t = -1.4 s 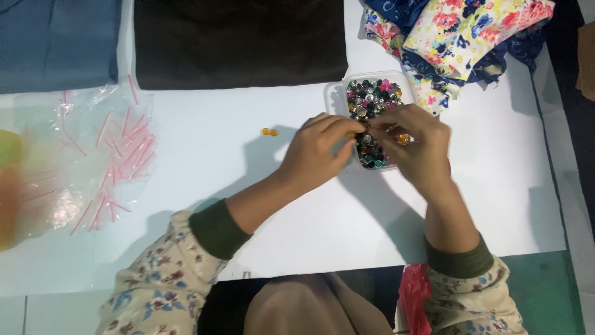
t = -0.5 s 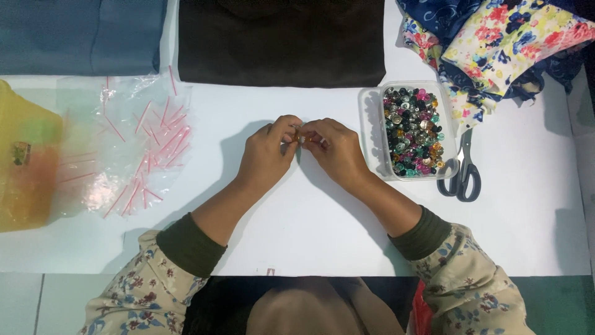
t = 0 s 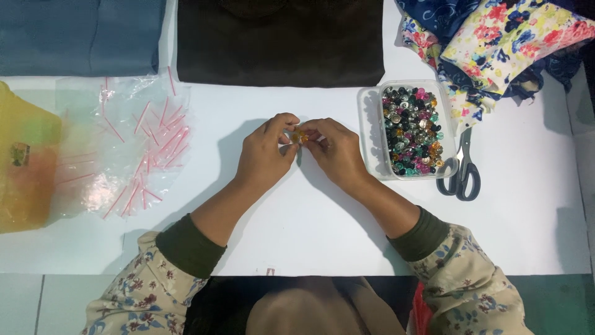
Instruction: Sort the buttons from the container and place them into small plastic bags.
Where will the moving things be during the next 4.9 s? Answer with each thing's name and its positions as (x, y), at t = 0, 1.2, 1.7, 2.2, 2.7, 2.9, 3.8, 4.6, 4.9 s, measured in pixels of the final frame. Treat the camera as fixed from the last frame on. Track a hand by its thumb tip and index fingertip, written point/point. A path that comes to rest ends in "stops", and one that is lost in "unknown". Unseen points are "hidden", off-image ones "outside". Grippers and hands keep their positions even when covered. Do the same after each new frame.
orange button: hidden hidden hidden hidden hidden (412, 149) (294, 144) stops
left hand: (292, 147)/(295, 123) (428, 154)/(437, 139) (425, 149)/(430, 145) (426, 141)/(432, 134) (416, 150)/(419, 148) (409, 153)/(415, 148) (290, 150)/(292, 145) (304, 146)/(311, 141) (388, 143)/(397, 136)
right hand: (307, 142)/(301, 129) (453, 145)/(451, 136) (444, 153)/(444, 140) (447, 150)/(445, 138) (436, 155)/(438, 143) (434, 152)/(437, 138) (308, 152)/(308, 145) (384, 119)/(384, 114) (448, 115)/(445, 106)

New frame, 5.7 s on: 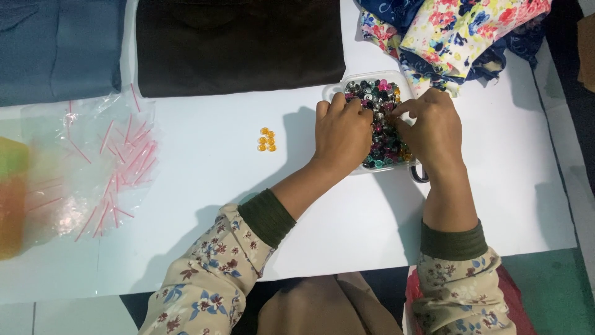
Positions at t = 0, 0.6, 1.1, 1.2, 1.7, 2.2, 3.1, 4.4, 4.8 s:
small clear zip bag: hidden hidden hidden hidden hidden hidden hidden (172, 92) (183, 101)
orange button: hidden (392, 98) (282, 159) (280, 160) (274, 159) stops
left hand: (365, 128)/(366, 122) (365, 122)/(367, 116) (265, 160)/(265, 157) (262, 164)/(263, 163) (258, 163)/(259, 162) (212, 177)/(211, 173) (63, 200)/(57, 188) (156, 111)/(162, 111) (177, 97)/(177, 87)
right hand: (403, 122)/(398, 112) (387, 102)/(398, 103) (282, 161)/(288, 158) (280, 163)/(285, 158) (278, 162)/(280, 157) (239, 188)/(241, 187) (87, 186)/(77, 182) (204, 92)/(210, 93) (215, 102)/(220, 88)

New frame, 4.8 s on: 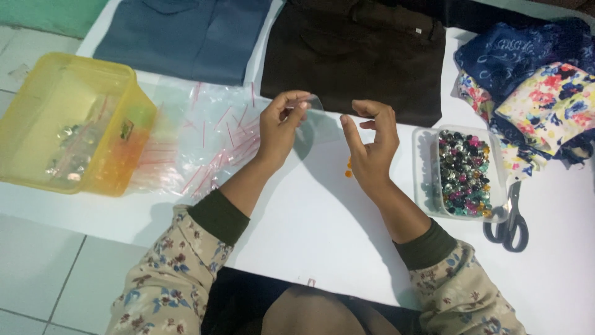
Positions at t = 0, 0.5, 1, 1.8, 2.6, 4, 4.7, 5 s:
small clear zip bag: (308, 108) (331, 119) (321, 128) (329, 131) (323, 131) (324, 134) stops
orange button: (353, 152) (353, 152) (353, 152) (353, 152) (353, 152) (355, 119) hidden hidden
orange button: (358, 156) (358, 156) (358, 156) (358, 156) (358, 156) (358, 156) (358, 154) (362, 141)
left hand: (305, 103)/(307, 95) (334, 117)/(335, 114) (321, 128)/(318, 125) (332, 141)/(326, 124) (334, 138)/(333, 114) (341, 143)/(335, 117) stops
right hand: (346, 115)/(355, 105) (341, 120)/(351, 98) (324, 130)/(323, 125) (332, 132)/(331, 131) (354, 123)/(347, 117) (357, 119)/(357, 113) (362, 151)/(364, 149) (366, 146)/(366, 140)

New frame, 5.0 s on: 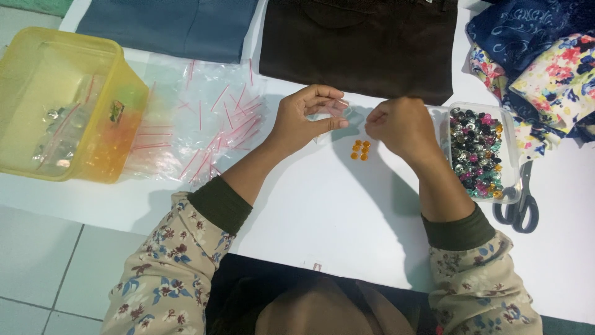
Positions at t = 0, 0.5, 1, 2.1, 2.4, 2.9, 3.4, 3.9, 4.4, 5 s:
orange button: (358, 142) (358, 142) (358, 142) (358, 142) (358, 142) (357, 140) (368, 97) hidden hidden hidden
orange button: (365, 144) (365, 144) (366, 141) (366, 106) hidden hidden hidden hidden hidden hidden
orange button: (356, 148) (356, 148) (356, 148) (356, 148) (356, 148) (356, 148) (356, 148) (356, 148) (350, 147) (364, 101)
right hand: (373, 128)/(373, 121) (356, 107)/(358, 94) (372, 140)/(367, 136) (371, 111)/(369, 100) (373, 140)/(362, 132) (368, 144)/(360, 137) (367, 100)/(373, 93) (367, 119)/(366, 110) (353, 149)/(353, 143) (366, 104)/(367, 95)

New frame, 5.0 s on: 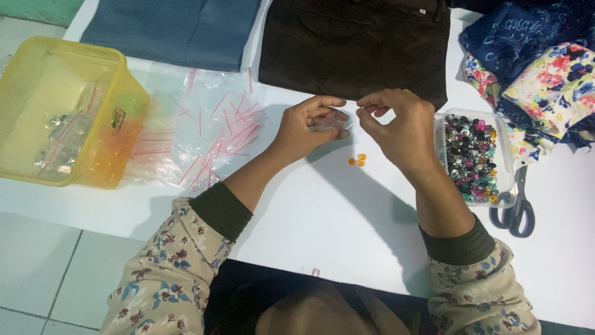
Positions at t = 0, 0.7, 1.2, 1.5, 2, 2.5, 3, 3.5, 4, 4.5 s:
orange button: (362, 156) (362, 156) (362, 156) (362, 156) (362, 156) (365, 153) (358, 117) hidden hidden hidden
orange button: (351, 161) (351, 160) (364, 119) hidden hidden hidden hidden hidden hidden hidden
orange button: (361, 163) (361, 163) (361, 163) (361, 163) (361, 163) (361, 163) (361, 163) (361, 163) (361, 165) (367, 117)
right hand: (362, 111)/(363, 101) (356, 166)/(350, 160) (364, 124)/(369, 115) (353, 122)/(352, 109) (377, 153)/(365, 147) (376, 156)/(368, 154) (361, 126)/(361, 113) (374, 124)/(369, 115) (368, 169)/(360, 165) (372, 126)/(370, 114)

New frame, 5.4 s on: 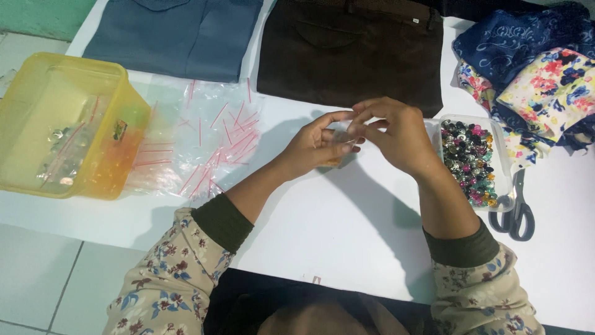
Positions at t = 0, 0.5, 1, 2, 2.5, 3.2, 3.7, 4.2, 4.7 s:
small clear zip bag: (340, 141) (339, 145) (327, 129) outside (63, 176) (50, 156) (79, 140) hidden hidden
left hand: (350, 150)/(356, 114) (343, 125)/(339, 122) (318, 106)/(313, 108) outside (38, 182)/(40, 178) (8, 146)/(29, 128) (284, 114)/(289, 98) (446, 156)/(457, 151) (463, 160)/(476, 145)
right hand: (356, 130)/(352, 125) (345, 128)/(345, 105) (341, 117)/(343, 105) (35, 145)/(16, 116) (92, 186)/(88, 174) (65, 130)/(52, 134) (304, 150)/(302, 147) (499, 149)/(500, 142) (487, 165)/(486, 149)

